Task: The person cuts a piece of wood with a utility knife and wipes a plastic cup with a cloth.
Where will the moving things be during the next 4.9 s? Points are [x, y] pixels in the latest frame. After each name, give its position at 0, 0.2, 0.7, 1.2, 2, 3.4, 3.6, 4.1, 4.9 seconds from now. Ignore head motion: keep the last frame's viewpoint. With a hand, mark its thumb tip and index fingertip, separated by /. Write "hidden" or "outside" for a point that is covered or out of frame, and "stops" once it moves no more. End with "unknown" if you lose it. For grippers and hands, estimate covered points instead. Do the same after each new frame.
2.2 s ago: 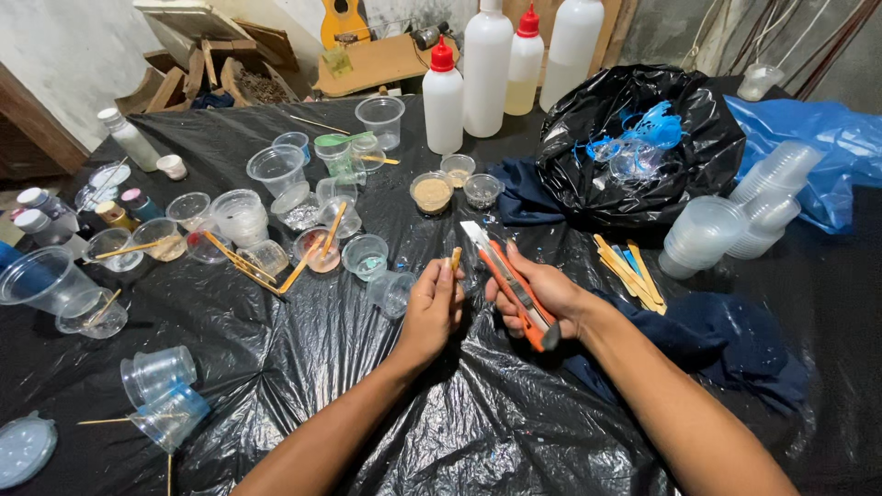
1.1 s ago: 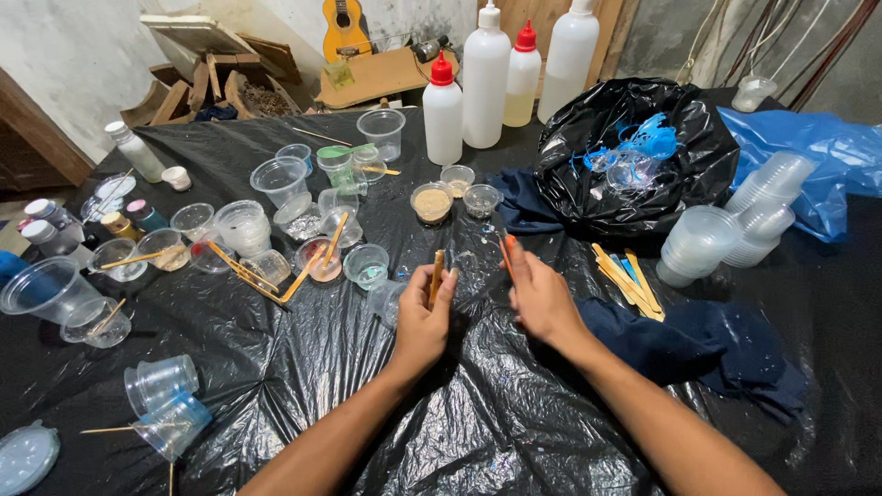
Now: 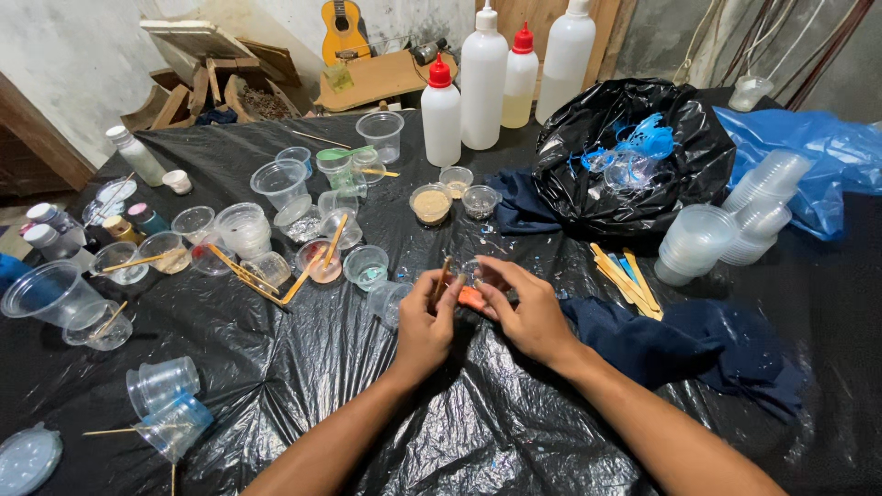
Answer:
wooden craft stick: [440, 284] [437, 279] [444, 267] [454, 268] [471, 275] [486, 276] [471, 291] stops
clear resin scrap: [469, 270] [470, 276] [478, 276] [479, 274] [599, 172] hidden hidden hidden hidden
left hand: [459, 283]/[459, 285] [454, 280]/[454, 280] [444, 275]/[451, 252] [455, 283]/[461, 264] [466, 286]/[463, 287] [446, 280]/[451, 266] [447, 280]/[451, 268] [461, 291]/[462, 274] [464, 290]/[465, 275]
right hand: [481, 288]/[477, 258] [481, 287]/[479, 277] [493, 275]/[489, 268] [494, 270]/[492, 263] [605, 179]/[599, 158] [513, 284]/[504, 269] [492, 302]/[486, 292] [483, 307]/[478, 296] [483, 300]/[485, 292]

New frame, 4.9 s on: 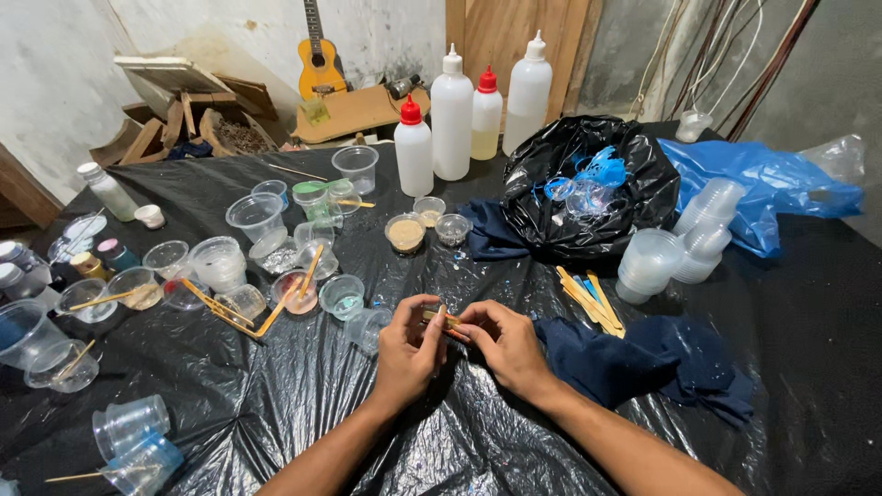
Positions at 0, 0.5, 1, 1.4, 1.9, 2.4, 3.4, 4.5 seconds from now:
wooden craft stick: [444, 318] [444, 324] [442, 318] [445, 322] [441, 318] [449, 324] [566, 307] [566, 307]
left hand: [436, 316]/[437, 301] [441, 318]/[442, 302] [431, 311]/[431, 297] [429, 312]/[430, 298] [412, 309]/[421, 296] [428, 309]/[422, 295] [456, 333]/[430, 295] [462, 339]/[460, 317]
right hand: [455, 324]/[456, 317] [461, 322]/[461, 320] [451, 338]/[456, 322] [454, 325]/[450, 315] [455, 329]/[448, 311] [458, 328]/[452, 315] [464, 325]/[458, 312] [523, 272]/[532, 273]

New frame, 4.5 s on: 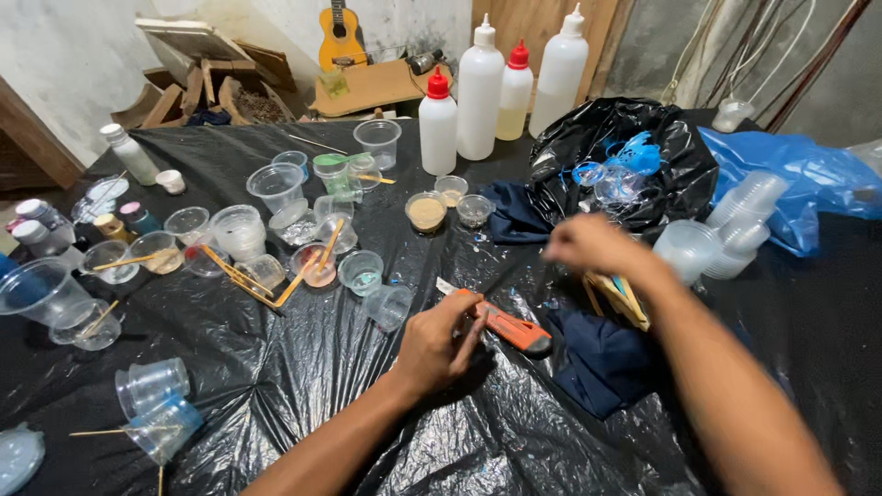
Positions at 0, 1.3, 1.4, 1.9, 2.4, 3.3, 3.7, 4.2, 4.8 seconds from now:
small clear plastic cup: [387, 307] [419, 295] [452, 285] [461, 320] [468, 322] stops
left hand: [486, 322]/[486, 299] [396, 308]/[416, 279] [445, 320]/[454, 256] [485, 343]/[465, 280] [485, 337]/[468, 277] [483, 336]/[473, 284] stops
right hand: [549, 257]/[558, 259] [501, 306]/[508, 280] [491, 316]/[496, 263] [471, 350]/[466, 288] [475, 354]/[468, 289] [473, 353]/[469, 293] stops

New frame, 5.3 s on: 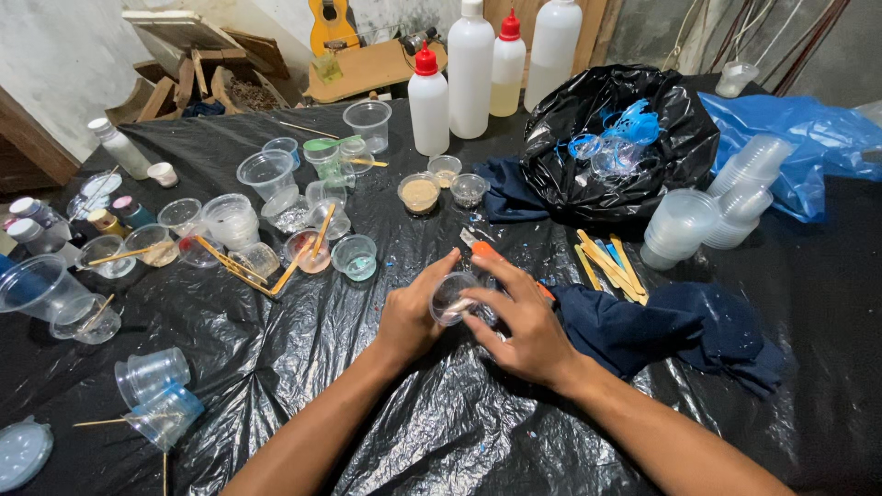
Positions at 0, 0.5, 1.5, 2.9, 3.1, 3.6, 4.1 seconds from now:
small clear plastic cup: [453, 299] [464, 307] [465, 310] [461, 282] [459, 283] [462, 284] [455, 278]
clear resin ring: hidden hidden hidden [509, 276] [519, 266] [535, 210] [589, 141]
left hand: [465, 302]/[458, 253] [476, 317]/[471, 270] [480, 341]/[478, 287] [469, 306]/[457, 257] [464, 301]/[454, 262] [451, 308]/[461, 260] [454, 297]/[449, 255]
right hand: [468, 318]/[463, 291] [463, 320]/[461, 313] [468, 316]/[478, 314] [536, 252]/[524, 257] [569, 237]/[543, 236] [545, 192]/[564, 184] [601, 142]/[608, 117]

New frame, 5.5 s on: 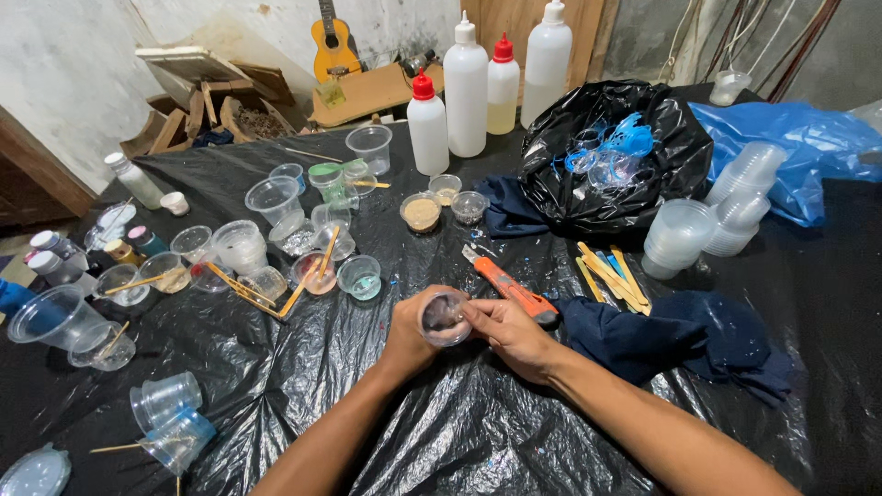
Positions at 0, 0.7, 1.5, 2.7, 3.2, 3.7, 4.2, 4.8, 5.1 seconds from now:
small clear plastic cup: [445, 318] [438, 302] [436, 300] [446, 303] [444, 308] [453, 317] [455, 318] [451, 308] [456, 310]
left hand: [478, 323]/[465, 299] [466, 310]/[451, 275] [464, 306]/[442, 278] [471, 321]/[444, 276] [468, 316]/[441, 283] [473, 326]/[452, 260] [472, 320]/[466, 279] [481, 339]/[442, 256] [471, 331]/[447, 252]
right hand: [462, 302]/[442, 309] [452, 333]/[460, 310] [448, 482]/[430, 461] [592, 169]/[625, 141] [450, 308]/[450, 257] [439, 347]/[452, 285] [442, 347]/[455, 284] [446, 341]/[467, 276] [454, 336]/[456, 284]

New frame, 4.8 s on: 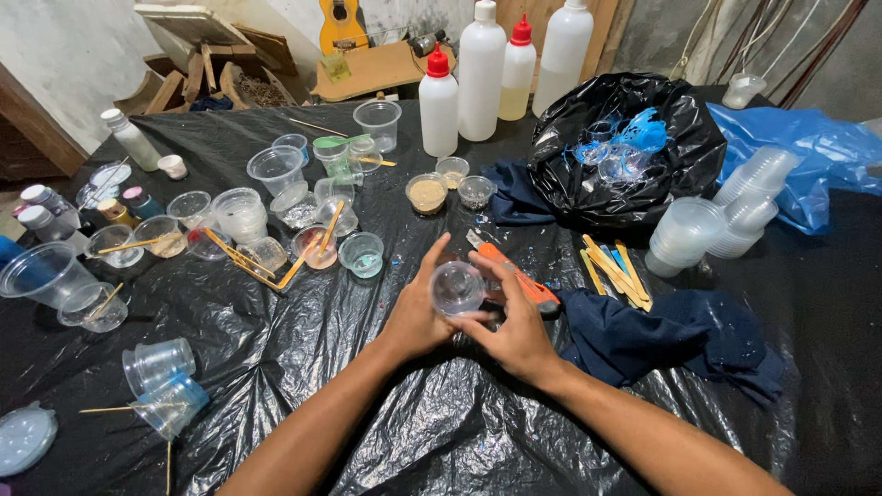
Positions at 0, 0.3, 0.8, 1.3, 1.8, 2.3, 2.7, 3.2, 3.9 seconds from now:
left hand: [485, 322]/[451, 236] [475, 314]/[457, 233] [481, 313]/[473, 253] [475, 304]/[466, 250] [472, 313]/[464, 259] [462, 300]/[453, 267] [463, 312]/[456, 245] [468, 299]/[451, 260] [481, 311]/[462, 267]
right hand: [451, 321]/[476, 258] [458, 317]/[464, 265] [460, 312]/[464, 279] [456, 319]/[462, 263] [444, 346]/[475, 252] [449, 328]/[452, 309] [461, 311]/[485, 255] [453, 316]/[461, 267] [462, 307]/[464, 262]

